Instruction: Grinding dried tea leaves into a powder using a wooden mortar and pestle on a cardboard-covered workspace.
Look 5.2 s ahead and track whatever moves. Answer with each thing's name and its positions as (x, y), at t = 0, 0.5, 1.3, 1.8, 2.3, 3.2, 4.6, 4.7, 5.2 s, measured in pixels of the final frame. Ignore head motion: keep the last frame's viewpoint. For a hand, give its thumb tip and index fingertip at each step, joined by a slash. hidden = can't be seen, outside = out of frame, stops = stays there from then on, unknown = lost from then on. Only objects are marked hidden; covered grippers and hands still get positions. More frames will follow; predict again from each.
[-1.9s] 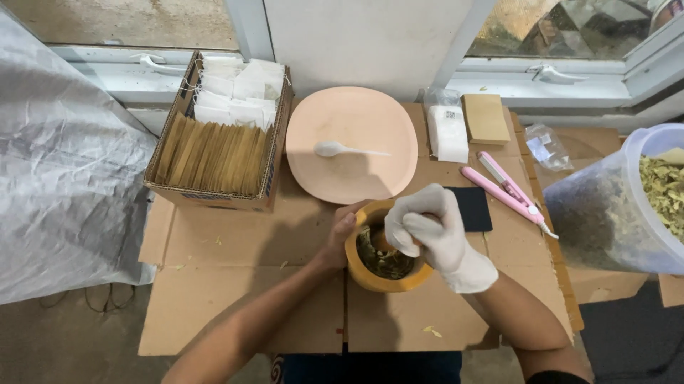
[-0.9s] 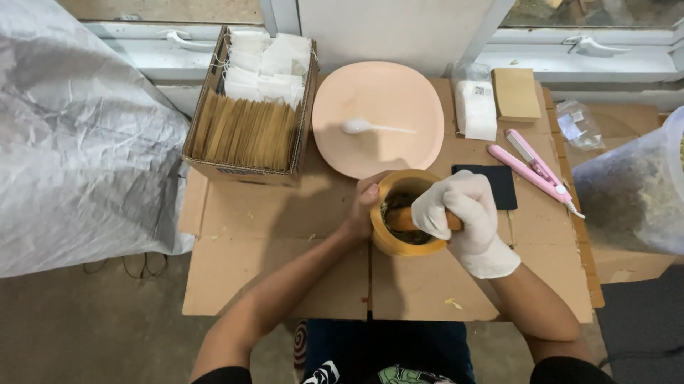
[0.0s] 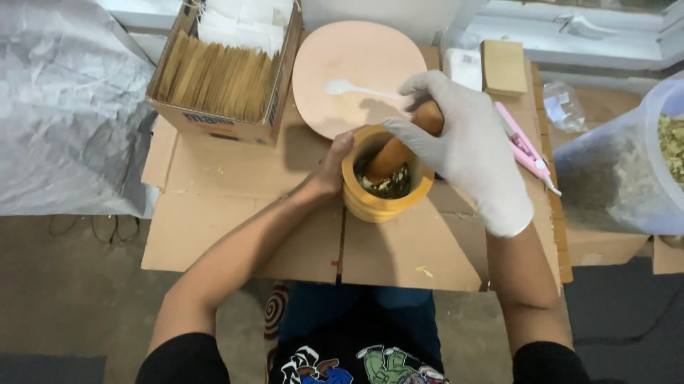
wooden pestle: (402, 146) (413, 162) (411, 163) (415, 163) (403, 160) (402, 170) (414, 148) stops
right hand: (388, 122)/(405, 96) (415, 169)/(403, 144) (394, 164)/(398, 164) (406, 166)/(409, 166) (388, 164)/(408, 174) (384, 176)/(388, 168) (401, 144)/(408, 150) (398, 142)/(406, 146) (389, 139)/(406, 152)

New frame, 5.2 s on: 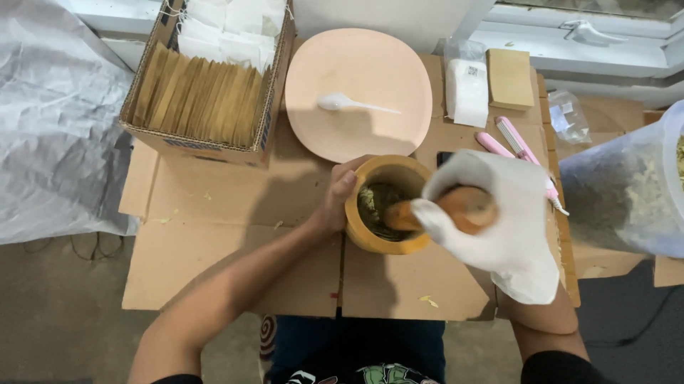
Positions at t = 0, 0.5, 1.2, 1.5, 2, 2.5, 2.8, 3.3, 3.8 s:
wooden pestle: (440, 211) (412, 199) (410, 201) (414, 196) (424, 201) (429, 198) (406, 202) (425, 185) (420, 181)
left hand: (357, 172)/(393, 168) (357, 173)/(396, 165) (356, 173)/(396, 164) (357, 174)/(397, 164) (357, 173)/(397, 160) (357, 187)/(388, 164) (345, 197)/(373, 155) (333, 191)/(358, 168) (331, 192)/(364, 165)
right hand: (410, 201)/(426, 208) (385, 196)/(399, 191) (390, 217)/(403, 198) (389, 210)/(411, 190) (402, 190)/(421, 211) (410, 178)/(427, 187) (379, 214)/(400, 189) (399, 177)/(420, 177) (397, 172)/(416, 172)

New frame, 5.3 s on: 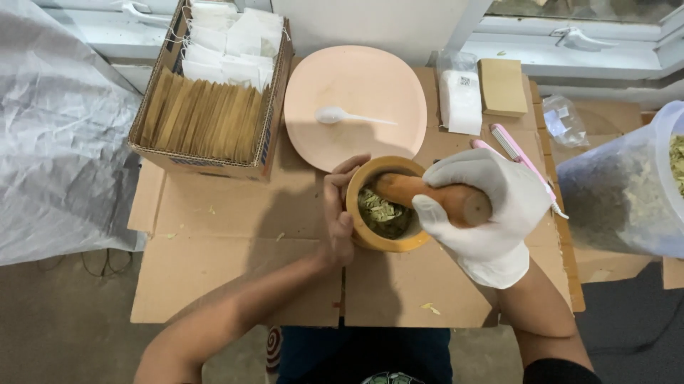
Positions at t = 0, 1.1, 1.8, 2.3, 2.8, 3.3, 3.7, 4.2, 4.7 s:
wooden pestle: (430, 196) (413, 181) (416, 181) (425, 194) (413, 181) (426, 200) (417, 194) (434, 211) (423, 201)
left hand: (346, 213)/(358, 179) (343, 222)/(356, 156) (350, 223)/(363, 178) (328, 208)/(345, 191) (343, 189)/(374, 152) (346, 184)/(382, 155) (380, 260)/(384, 142) (399, 255)/(391, 152) (396, 252)/(388, 155)
right hand: (417, 192)/(437, 178) (387, 167)/(407, 161) (386, 167)/(405, 163) (402, 192)/(420, 179) (390, 171)/(403, 164) (418, 197)/(422, 180) (391, 179)/(396, 187) (471, 159)/(460, 200) (450, 158)/(457, 199)

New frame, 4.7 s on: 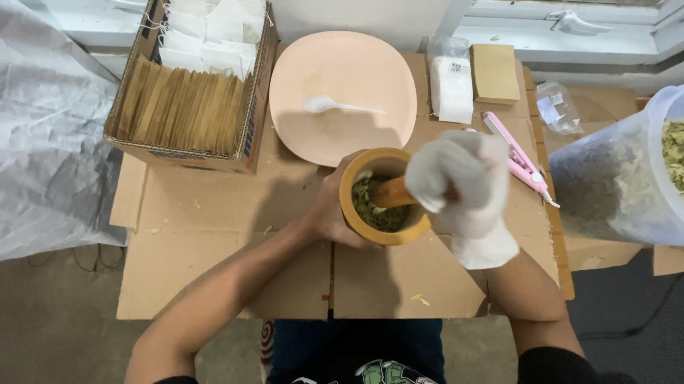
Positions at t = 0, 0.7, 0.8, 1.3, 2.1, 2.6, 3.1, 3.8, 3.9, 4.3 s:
wooden pestle: (406, 192) (406, 187) (400, 186) (409, 186) (390, 199) (404, 199) (413, 201) (405, 207) (404, 198) (406, 200)
right hand: (433, 147)/(440, 189) (453, 153)/(455, 186) (440, 142)/(449, 179) (445, 153)/(447, 191) (401, 171)/(407, 196) (428, 181)/(439, 214) (435, 176)/(442, 203) (428, 171)/(439, 201) (426, 157)/(424, 189) (436, 162)/(441, 194)

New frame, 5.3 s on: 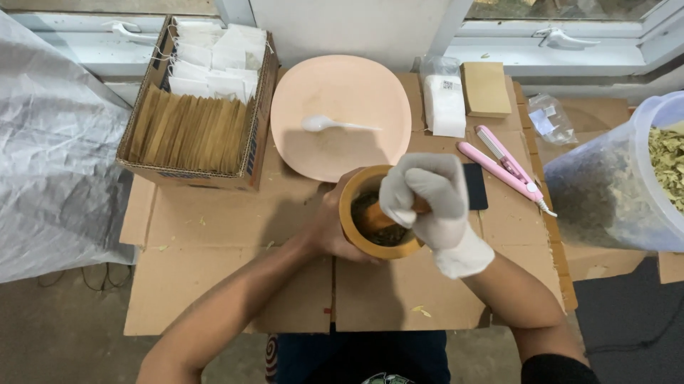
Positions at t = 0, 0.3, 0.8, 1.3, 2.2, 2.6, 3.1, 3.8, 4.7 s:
wooden pestle: (389, 211) (393, 231) (408, 219) (391, 217) (396, 219) (395, 228) (391, 220) (393, 209) (387, 214)
left hand: (380, 263)/(373, 168) (376, 263)/(372, 169) (370, 262)/(370, 169) (375, 265)/(373, 172) (376, 264)/(368, 168) (376, 263)/(370, 169) (374, 265)/(372, 173) (381, 259)/(386, 182) (380, 263)/(372, 166)
right hand: (407, 177)/(404, 206) (391, 214)/(409, 242) (423, 184)/(427, 217) (383, 182)/(393, 220) (405, 178)/(405, 209) (411, 197)/(421, 226) (406, 174)/(406, 207) (422, 188)/(429, 216) (390, 190)/(397, 221)

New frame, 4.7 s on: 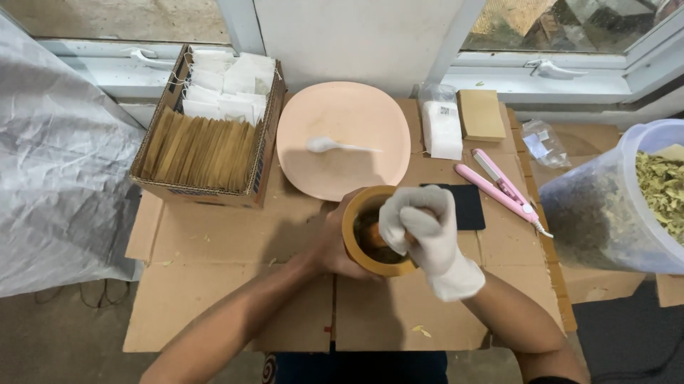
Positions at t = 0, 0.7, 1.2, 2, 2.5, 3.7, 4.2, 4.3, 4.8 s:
wooden pestle: (387, 233) (390, 234) (402, 236) (394, 236) (405, 234) (395, 234) stops
right hand: (390, 210)/(396, 240) (394, 199)/(398, 233) (426, 210)/(436, 243) (398, 202)/(409, 240) (427, 200)/(428, 230) (401, 198)/(406, 236) (395, 213)/(405, 250) (392, 201)/(402, 240) (396, 207)/(406, 244)

